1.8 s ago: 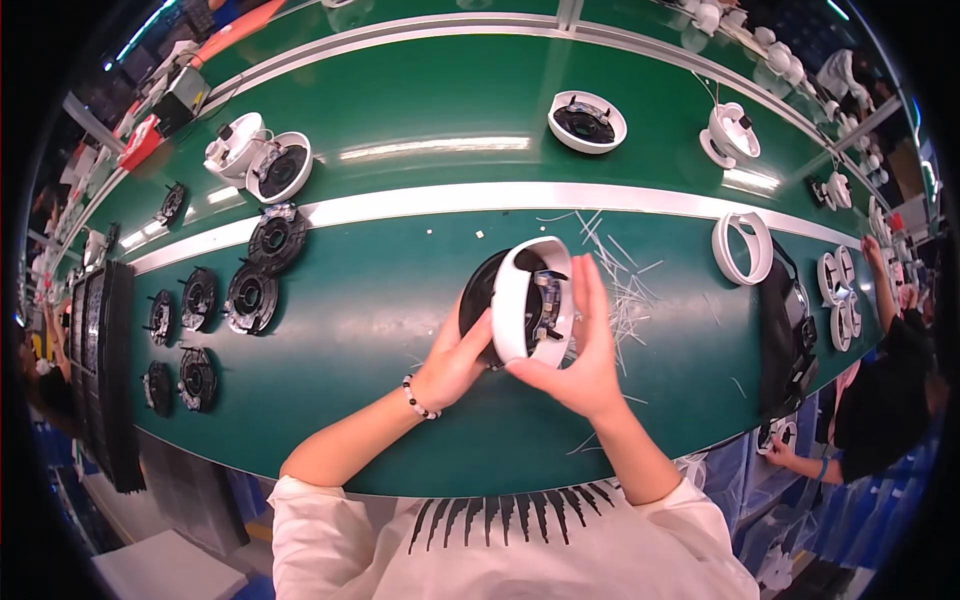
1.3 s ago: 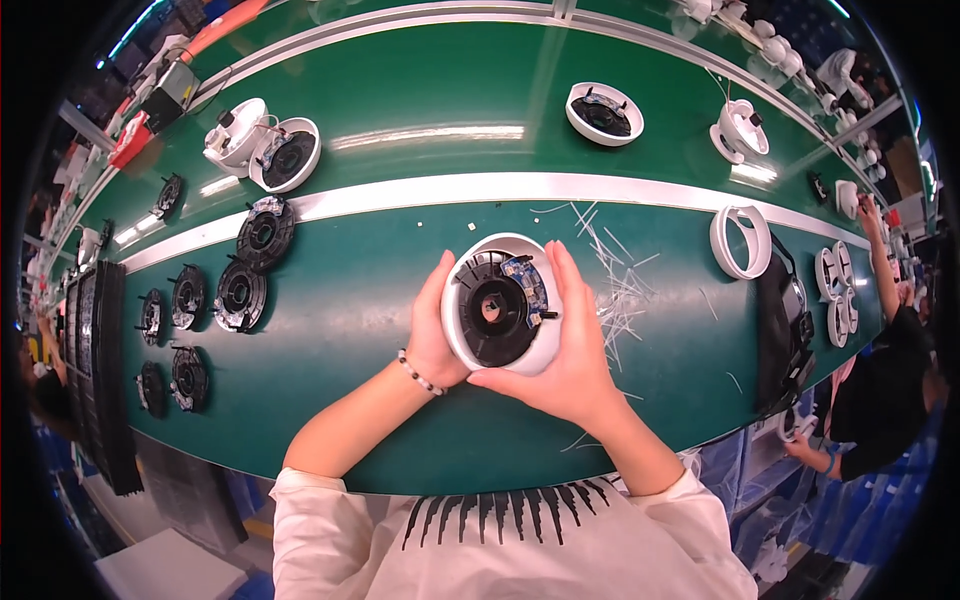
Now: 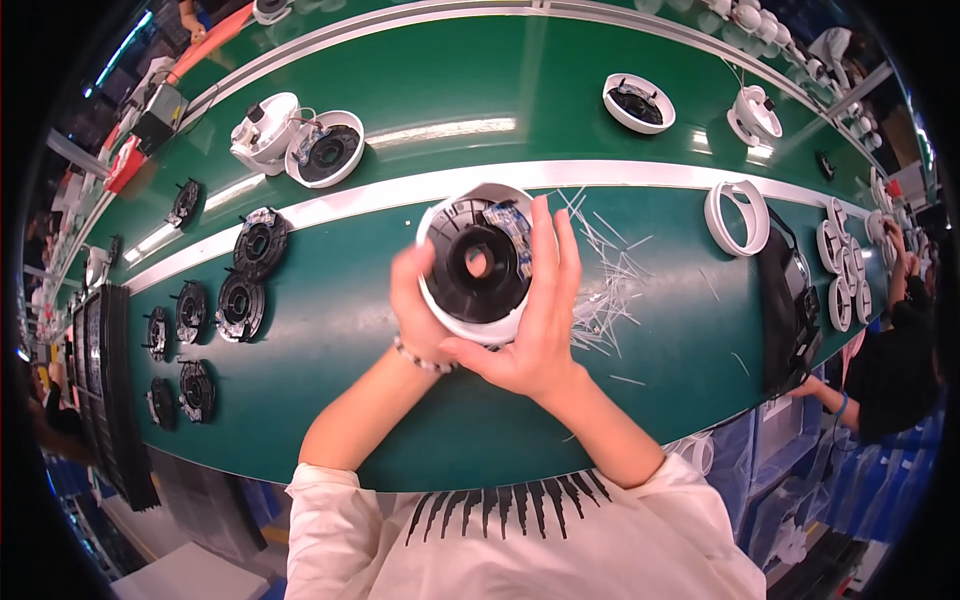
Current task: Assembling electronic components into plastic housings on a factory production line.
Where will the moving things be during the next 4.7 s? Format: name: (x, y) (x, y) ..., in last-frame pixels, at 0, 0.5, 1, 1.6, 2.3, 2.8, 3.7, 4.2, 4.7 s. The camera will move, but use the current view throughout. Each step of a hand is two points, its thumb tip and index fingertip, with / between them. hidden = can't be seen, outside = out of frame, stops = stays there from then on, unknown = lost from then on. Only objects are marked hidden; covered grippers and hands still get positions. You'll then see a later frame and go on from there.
white plastic housing ring: (480, 264) (541, 100) (738, 113) stops
black disc with circuit board: (478, 261) (538, 101) (736, 113) stops
white plastic housing ring: (739, 216) (743, 211) (749, 230) (451, 427) (450, 336) (410, 305) (402, 294) (420, 282) (429, 297)
black disc with circuit board: (259, 244) (259, 244) (259, 244) (333, 312) (343, 300) (373, 315) (407, 295) (430, 284) (426, 296)
left hand: (422, 234)/(483, 198) (495, 87)/(495, 91) (254, 218)/(241, 198) (340, 281)/(358, 253) (337, 301)/(331, 289) (348, 264)/(424, 256) (345, 253)/(392, 233) (355, 252)/(407, 229) (353, 232)/(453, 232)
right hand: (445, 342)/(553, 225) (729, 254)/(740, 236) (740, 268)/(743, 270) (485, 472)/(432, 410) (455, 408)/(530, 265) (411, 363)/(489, 237) (388, 357)/(428, 226) (416, 358)/(438, 224) (458, 369)/(449, 220)

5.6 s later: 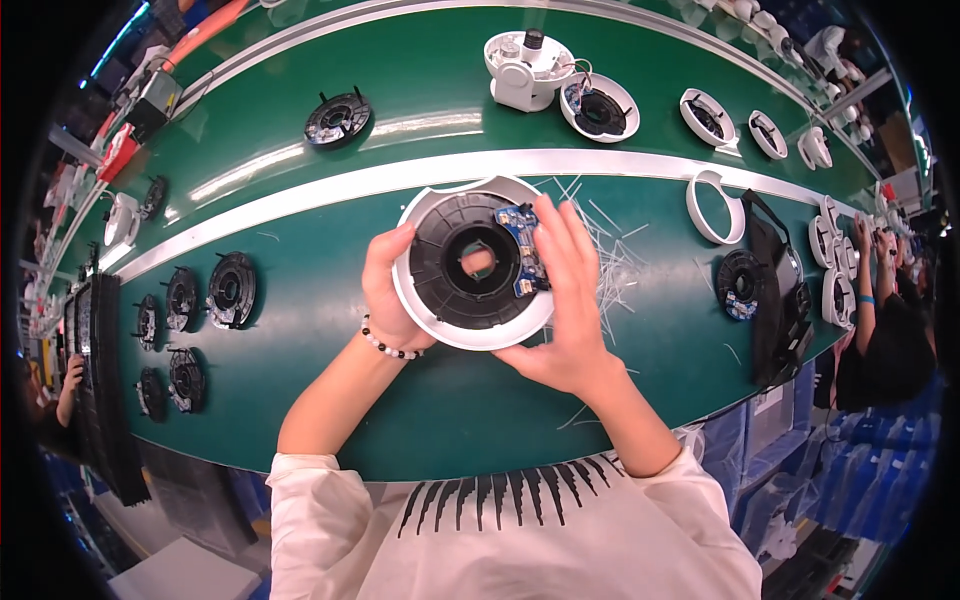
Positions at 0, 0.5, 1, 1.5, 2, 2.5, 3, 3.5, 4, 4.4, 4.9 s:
white plastic housing ring: (477, 264) (480, 95) (504, 79) (523, 166) (491, 210) (473, 222) (444, 198) (344, 99) (436, 80) stops
black disc with circuit board: (477, 261) (480, 90) (503, 79) (502, 116) (494, 251) (471, 271) (455, 232) (345, 99) (436, 83) stops
white plastic housing ring: (715, 207) (715, 207) (715, 207) (715, 207) (715, 207) (715, 207) (715, 207) (715, 207) (719, 204) (833, 290) (711, 383)
black disc with circuit board: (739, 285) (739, 285) (739, 285) (739, 285) (739, 285) (739, 285) (739, 285) (739, 285) (739, 285) (738, 282) (667, 245)
left hand: (403, 218)/(477, 195) (429, 78)/(448, 89) (461, 83)/(461, 90) (438, 160)/(469, 174) (482, 266)/(440, 180) (503, 248)/(499, 181) (468, 227)/(427, 160) (344, 132)/(349, 106) (600, 87)/(608, 67) (726, 249)/(723, 219) (636, 222)/(635, 206)
right hand: (489, 329)/(542, 228) (716, 327)/(755, 298) (662, 227)/(672, 197) (528, 213)/(544, 151) (525, 240)/(551, 168) (495, 243)/(510, 174) (557, 189)/(536, 148) (735, 269)/(751, 253) (668, 212)/(684, 203) (792, 318)/(801, 317) (651, 409)/(723, 350)

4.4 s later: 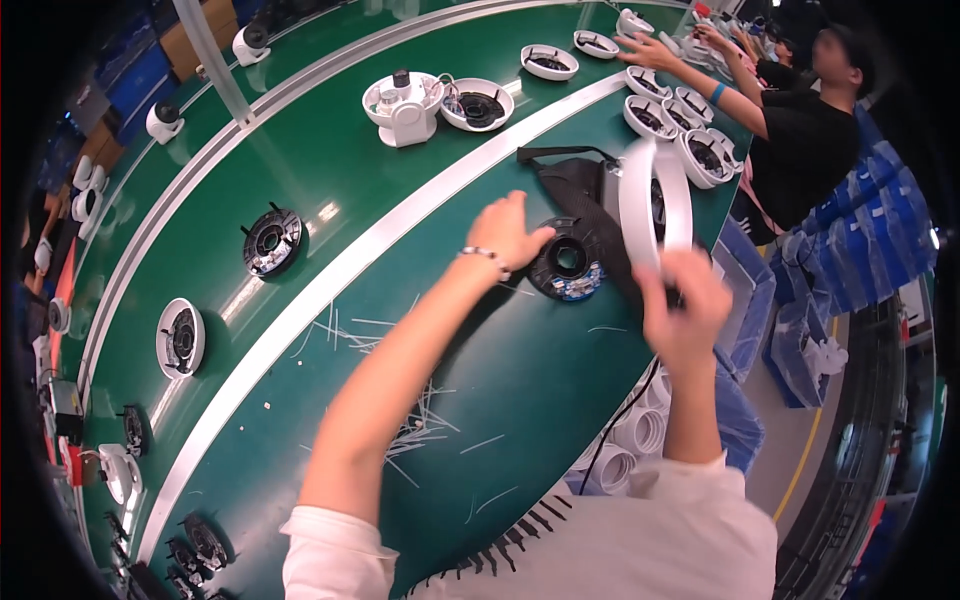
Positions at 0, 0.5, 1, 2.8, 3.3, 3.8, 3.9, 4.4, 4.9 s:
white plastic housing ring: (655, 213) (590, 382) (428, 355) (280, 405) (218, 314) (322, 201) stops
black disc with circuit board: (566, 259) (437, 311) (381, 386) (270, 414) (212, 322) (324, 200) stops
black disc with circuit board: (271, 242) (271, 242) (271, 242) (271, 242) (364, 158) (301, 393) (332, 449) hidden hidden
left hand: (538, 230)/(517, 202) (406, 306)/(400, 286) (372, 450)/(362, 363) (216, 452)/(227, 399) (178, 333)/(185, 323) (215, 485)/(216, 436) (261, 494)/(251, 459) (250, 586)/(239, 572) (220, 599)/(206, 599)
right hand: (635, 270)/(643, 263) (558, 440)/(590, 342) (393, 446)/(445, 313) (268, 493)/(233, 397) (380, 190)/(372, 174) (305, 475)/(281, 481) (336, 537)/(315, 537) (677, 461)/(678, 452) (589, 489)/(590, 477)

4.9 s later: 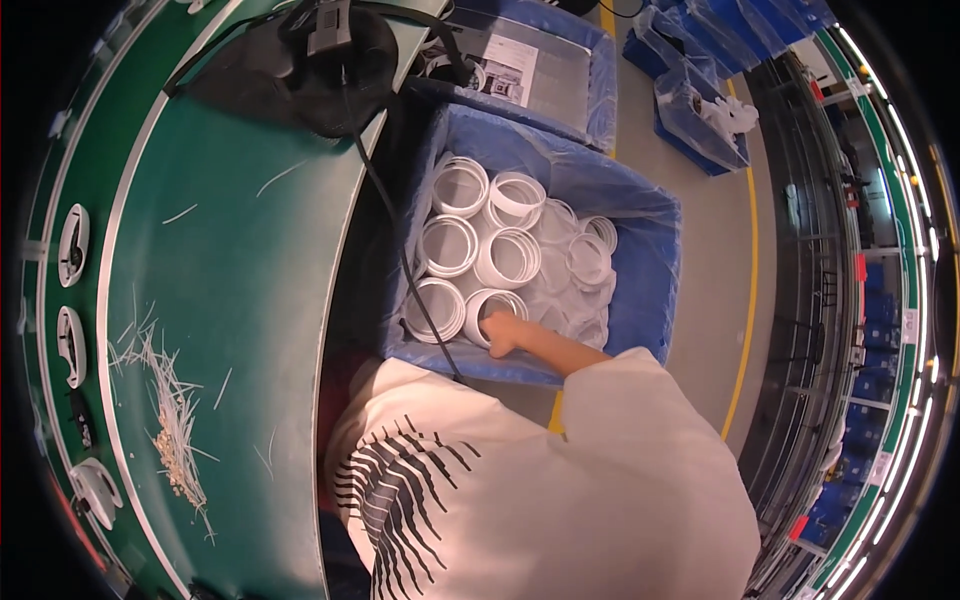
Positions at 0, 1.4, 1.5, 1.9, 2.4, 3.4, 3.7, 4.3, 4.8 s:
black disc with circuit board: (81, 420) (81, 420) (81, 420) (81, 420) (116, 318) outside (219, 578) (174, 519) outside
stack of white plastic rings: (495, 316) (148, 133) (149, 132) (156, 125) stops
stack of white plastic rings: (510, 256) hidden hidden hidden hidden (498, 273) (473, 268) (370, 248) (193, 222)
left hand: outside (215, 573)/(196, 571) (214, 575)/(194, 573) (93, 378)/(73, 357) (111, 350)/(103, 345) outside outside (203, 572)/(191, 572) (208, 568)/(194, 575)
right hand: (495, 348)/(491, 333) (216, 56)/(184, 88) (217, 56)/(189, 83) (251, 72)/(260, 66) (432, 207)/(432, 164) (484, 299)/(499, 284) (528, 253)/(502, 244) (332, 246)/(309, 258) (282, 190)/(248, 200)

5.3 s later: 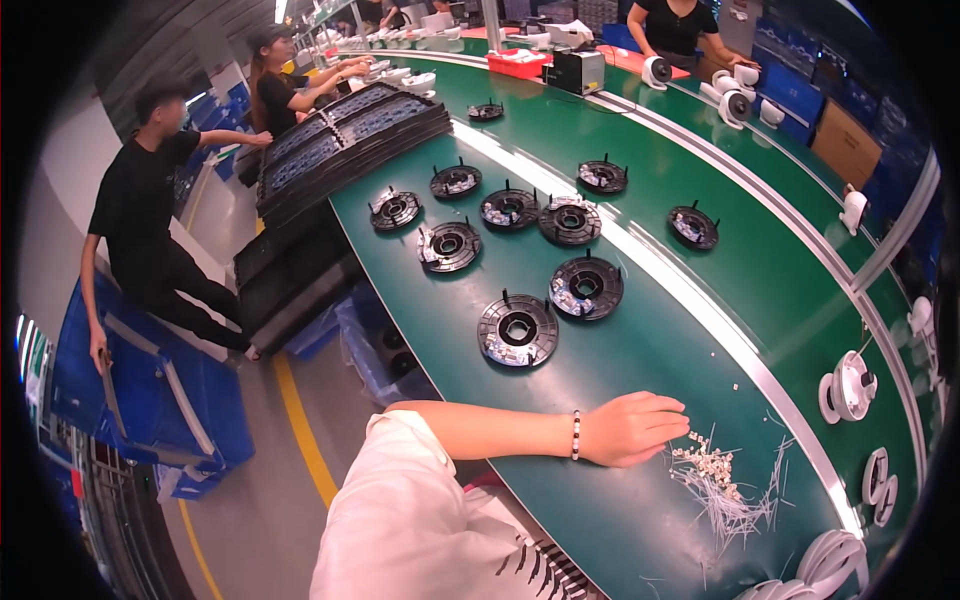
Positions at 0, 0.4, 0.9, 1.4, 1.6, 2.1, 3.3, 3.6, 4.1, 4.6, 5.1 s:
stack of white plastic rings: (765, 594) (793, 584) (794, 592) (794, 592) (798, 594) stops
left hand: (661, 442)/(688, 424) (646, 439)/(678, 425) (628, 428)/(656, 413) (783, 542)/(770, 548) (802, 551)/(778, 562) (716, 570)/(728, 545) (527, 429)/(522, 440) (532, 440)/(525, 447) (559, 467)/(552, 467) (548, 482)/(540, 477) (530, 491)/(523, 484)
right hand: outside outside outside outside outside outside outside outside outside outside (560, 591)/(555, 590)

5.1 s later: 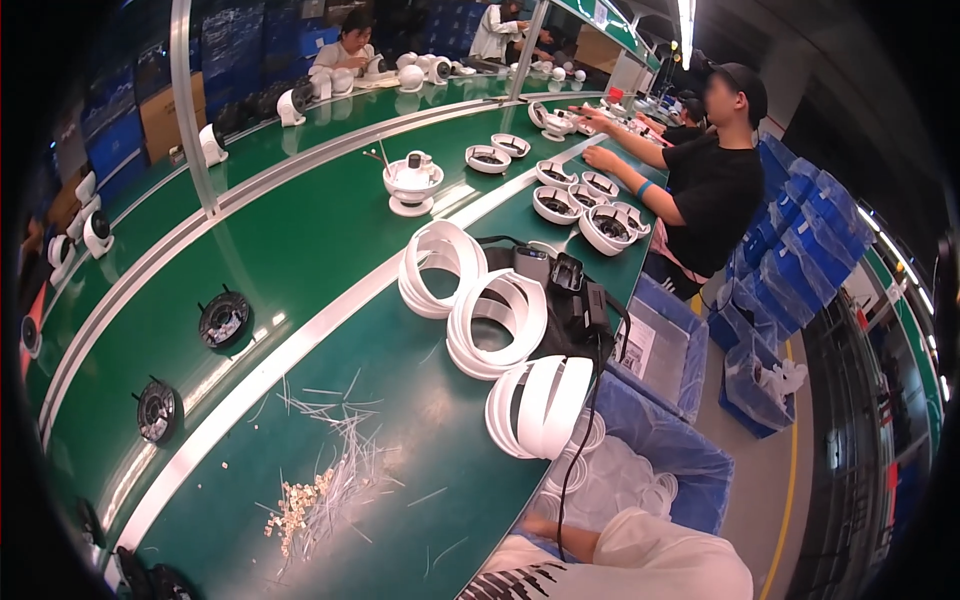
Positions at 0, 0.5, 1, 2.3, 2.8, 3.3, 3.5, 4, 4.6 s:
stack of white plastic rings: (580, 496) (635, 469) (337, 359) (373, 320) stops
black disc with circuit board: (225, 319) (225, 319) (225, 319) (225, 319) (225, 319) (306, 255) (230, 312) (182, 525) (190, 517)
black disc with circuit board: (156, 411) (156, 411) (156, 411) (156, 411) (241, 345) (298, 265) (213, 341) (229, 597) (239, 575)
left hand: outside outside outside (213, 321)/(210, 314) (257, 290)/(239, 308) (308, 246)/(295, 260) (247, 301)/(244, 309) (170, 528)/(178, 545) (133, 413)/(107, 416)
right hand: (513, 526)/(514, 527) (628, 475)/(646, 448) (430, 363)/(402, 348) (446, 563)/(445, 515) (459, 569)/(451, 557) (477, 566)/(461, 555) (491, 556)/(469, 544) (451, 548)/(443, 534) (446, 541)/(439, 526)

